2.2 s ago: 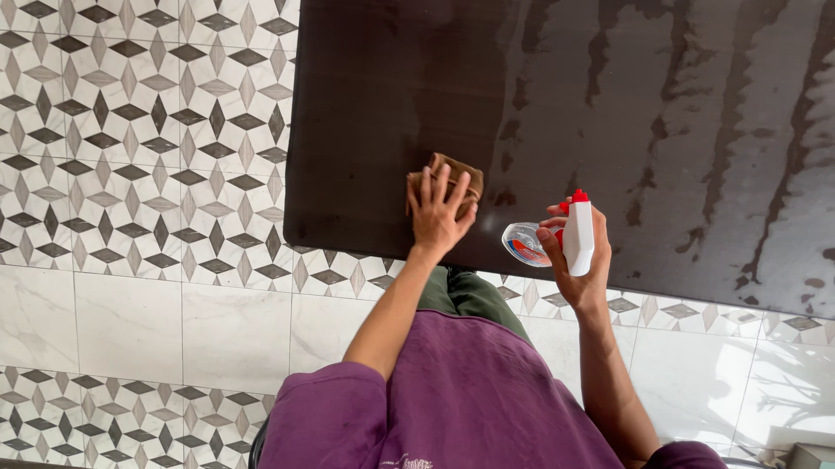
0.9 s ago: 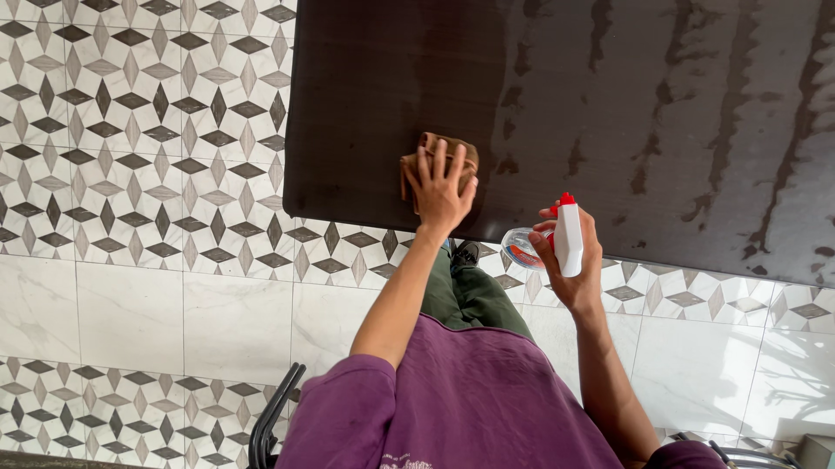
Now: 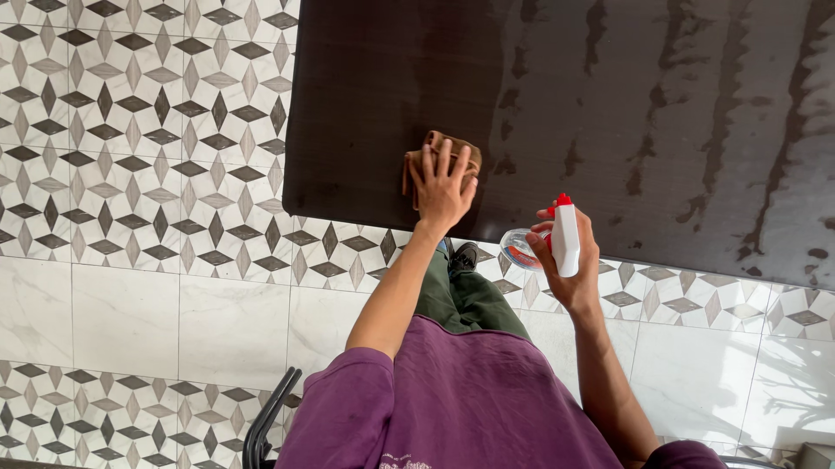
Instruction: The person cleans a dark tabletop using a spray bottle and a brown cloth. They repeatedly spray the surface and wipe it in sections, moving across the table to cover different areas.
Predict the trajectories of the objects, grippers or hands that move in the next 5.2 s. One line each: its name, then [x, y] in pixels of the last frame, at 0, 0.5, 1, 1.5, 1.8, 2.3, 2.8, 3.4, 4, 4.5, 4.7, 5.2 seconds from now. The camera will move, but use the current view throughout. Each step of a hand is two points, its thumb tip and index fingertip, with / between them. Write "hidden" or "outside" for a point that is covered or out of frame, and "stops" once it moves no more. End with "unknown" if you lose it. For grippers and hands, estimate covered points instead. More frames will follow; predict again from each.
brown cloth: [442, 167] [431, 197] [451, 190] [437, 171] [463, 168] [444, 151] [474, 154] [442, 127] [437, 132] [461, 85] [465, 113] [433, 75]
spray bottle with white and red trigger head: [548, 241] [543, 237] [543, 238] [548, 238] [548, 236] [553, 235] [552, 236] [548, 236] [551, 233] [552, 230] [556, 229] [565, 224]
left hand: [475, 182]/[467, 148] [457, 217]/[453, 185] [478, 212]/[474, 180] [466, 176]/[457, 146] [491, 187]/[491, 158] [472, 167]/[469, 134] [500, 181]/[499, 144] [476, 135]/[461, 100] [467, 143]/[457, 108] [498, 107]/[488, 65] [495, 141]/[491, 101] [472, 85]/[457, 43]
right hand: [529, 237]/[556, 204] [521, 243]/[552, 200] [524, 242]/[550, 198] [530, 238]/[557, 199] [531, 236]/[556, 197] [531, 236]/[554, 204] [532, 234]/[554, 203] [531, 232]/[550, 201] [531, 232]/[552, 198] [535, 230]/[560, 191] [538, 230]/[568, 187] [545, 223]/[576, 183]

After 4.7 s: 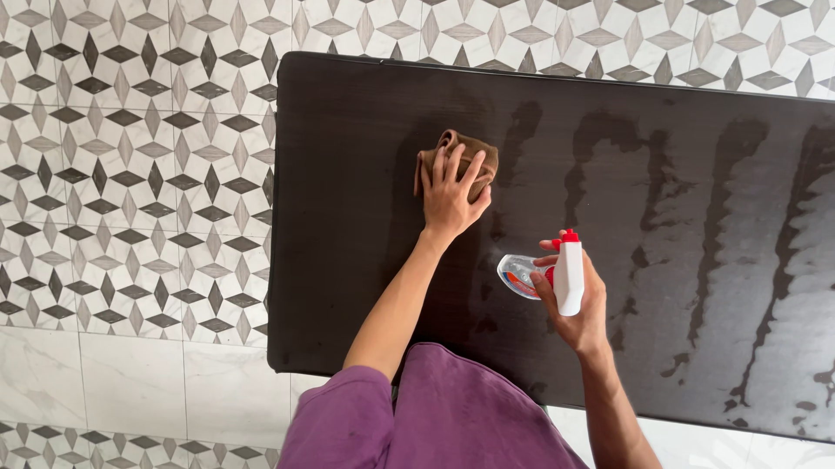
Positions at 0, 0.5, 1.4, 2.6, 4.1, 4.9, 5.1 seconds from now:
brown cloth: [458, 164] [427, 131] [419, 113] [440, 185] [501, 290] [473, 293] [473, 281]
spray bottle with white and red trigger head: [549, 274] [558, 269] [557, 271] [553, 294] [537, 335] [522, 352] [534, 357]
left hand: [488, 189]/[482, 153] [463, 138]/[448, 103] [456, 118]/[440, 82] [423, 179]/[424, 144] [508, 327]/[484, 261] [468, 300]/[466, 262] [458, 291]/[454, 255]
right hand: [533, 275]/[558, 233] [538, 269]/[565, 230] [540, 273]/[567, 231] [536, 286]/[567, 248] [511, 308]/[560, 281] [492, 355]/[511, 307] [501, 362]/[520, 311]

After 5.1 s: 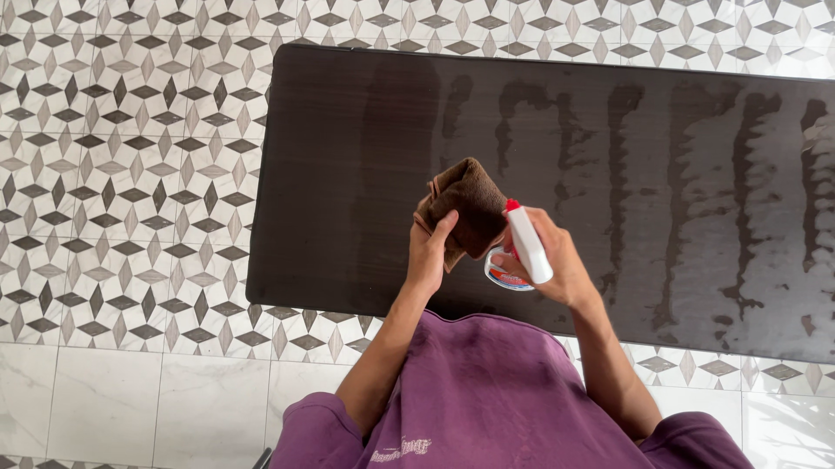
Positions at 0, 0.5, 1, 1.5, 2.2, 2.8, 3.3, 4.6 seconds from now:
brown cloth: [465, 208] [455, 200] [456, 194] [461, 210] [458, 198] [463, 203] [457, 212] [419, 86]
spray bottle with white and red trigger head: [519, 251] [527, 254] [532, 271] [544, 266] [551, 276] [534, 268] [534, 266] [541, 220]
left hand: [452, 212]/[448, 191] [427, 196]/[438, 186] [429, 196]/[438, 184] [432, 206]/[444, 195] [424, 197]/[436, 183] [437, 201]/[446, 188] [429, 205]/[440, 194] [436, 100]/[431, 77]
right hand: [492, 259]/[505, 213] [503, 254]/[506, 215] [504, 255]/[503, 250] [520, 248]/[515, 241] [526, 259]/[516, 248] [509, 255]/[502, 238] [509, 251]/[501, 231] [523, 208]/[522, 187]

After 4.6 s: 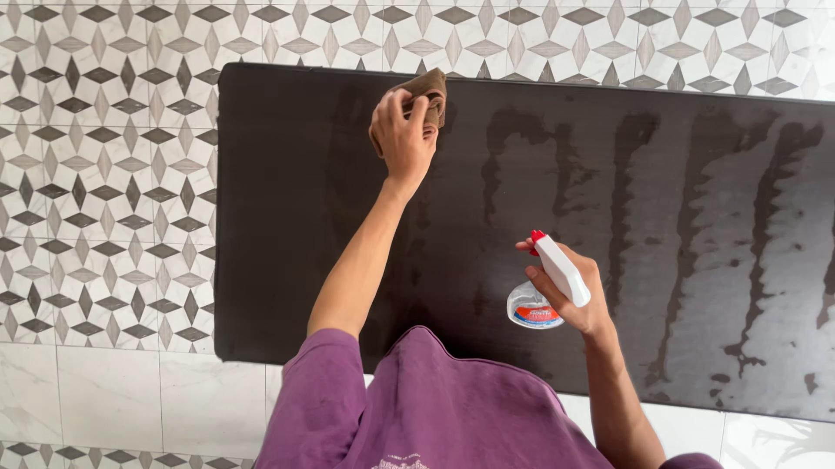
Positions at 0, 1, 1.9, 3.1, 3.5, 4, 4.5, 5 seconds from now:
brown cloth: [412, 111] [423, 135] [441, 138] [415, 145] [457, 150] [425, 158] [451, 170] [417, 152]
spray bottle with white and red trigger head: [548, 285] [549, 287] [557, 267] [544, 236] [544, 234] [549, 235] [546, 237] [557, 238]
left hand: [432, 124]/[426, 103] [447, 129]/[427, 110] [473, 144]/[452, 116] [441, 142]/[420, 120] [490, 161]/[470, 131] [454, 158]/[434, 132] [479, 178]/[463, 151] [448, 157]/[430, 125]
right hand: [528, 270]/[528, 245] [531, 276]/[528, 252] [533, 269]/[548, 226] [524, 231]/[550, 201] [525, 226]/[552, 195] [531, 227]/[559, 196] [527, 229]/[557, 195] [540, 226]/[579, 198]

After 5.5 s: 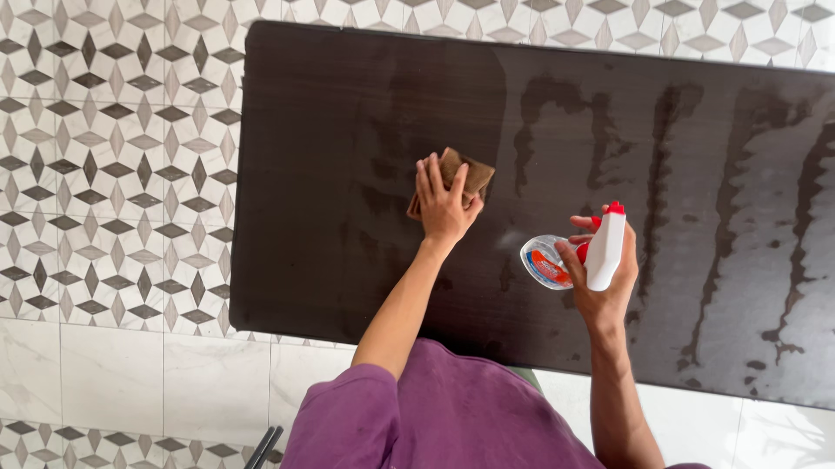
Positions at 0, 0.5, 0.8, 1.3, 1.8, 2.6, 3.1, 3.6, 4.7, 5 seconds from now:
brown cloth: [453, 185] [448, 174] [450, 208] [433, 180] [448, 206] [450, 198] [424, 214] [449, 219] [440, 246] [426, 228]
spray bottle with white and red trigger head: [582, 254] [566, 261] [569, 267] [565, 268] [568, 263] [562, 266] [563, 268] [560, 267] stops
left hand: [477, 194]/[464, 165] [478, 187]/[464, 153] [476, 220]/[465, 191] [463, 182]/[445, 153] [473, 212]/[458, 186] [481, 206]/[465, 179] [454, 217]/[433, 191] [480, 229]/[463, 202] [467, 256]/[453, 234] [453, 231]/[436, 210]
right hand: [557, 244]/[605, 208] [544, 258]/[586, 215] [551, 259]/[590, 219] [550, 256]/[589, 218] [551, 252]/[585, 221] [546, 255]/[578, 223] [548, 254]/[579, 223] [547, 255]/[577, 224] [541, 256]/[570, 224] [540, 256]/[569, 224]

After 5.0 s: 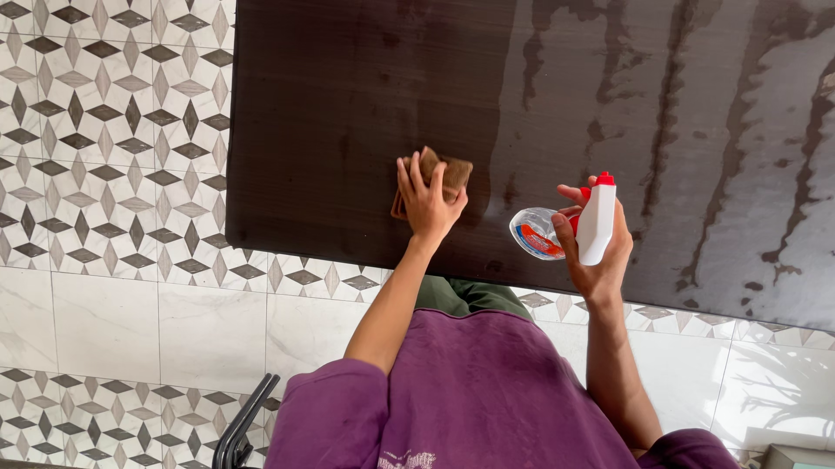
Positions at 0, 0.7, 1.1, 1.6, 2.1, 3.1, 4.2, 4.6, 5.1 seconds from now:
brown cloth: [432, 184] [459, 212] [438, 180] [462, 210] [441, 180] [451, 223] [506, 263] [517, 266] [506, 245]
spray bottle with white and red trigger head: [573, 225] [576, 225] [578, 225] [576, 224] [578, 226] [581, 235] [540, 296] [548, 300] [560, 299]
left hand: [461, 187]/[443, 164] [485, 226]/[474, 200] [466, 185]/[451, 155] [483, 229]/[482, 199] [470, 188]/[455, 158] [465, 246]/[474, 218] [502, 266]/[502, 242] [535, 306]/[511, 235] [493, 254]/[490, 222]
right hand: [557, 214]/[591, 179] [559, 213]/[595, 180] [560, 212]/[597, 179] [561, 213]/[595, 180] [560, 215]/[596, 183] [565, 220]/[597, 189] [517, 297]/[536, 259] [525, 302]/[552, 257] [536, 298]/[552, 269]

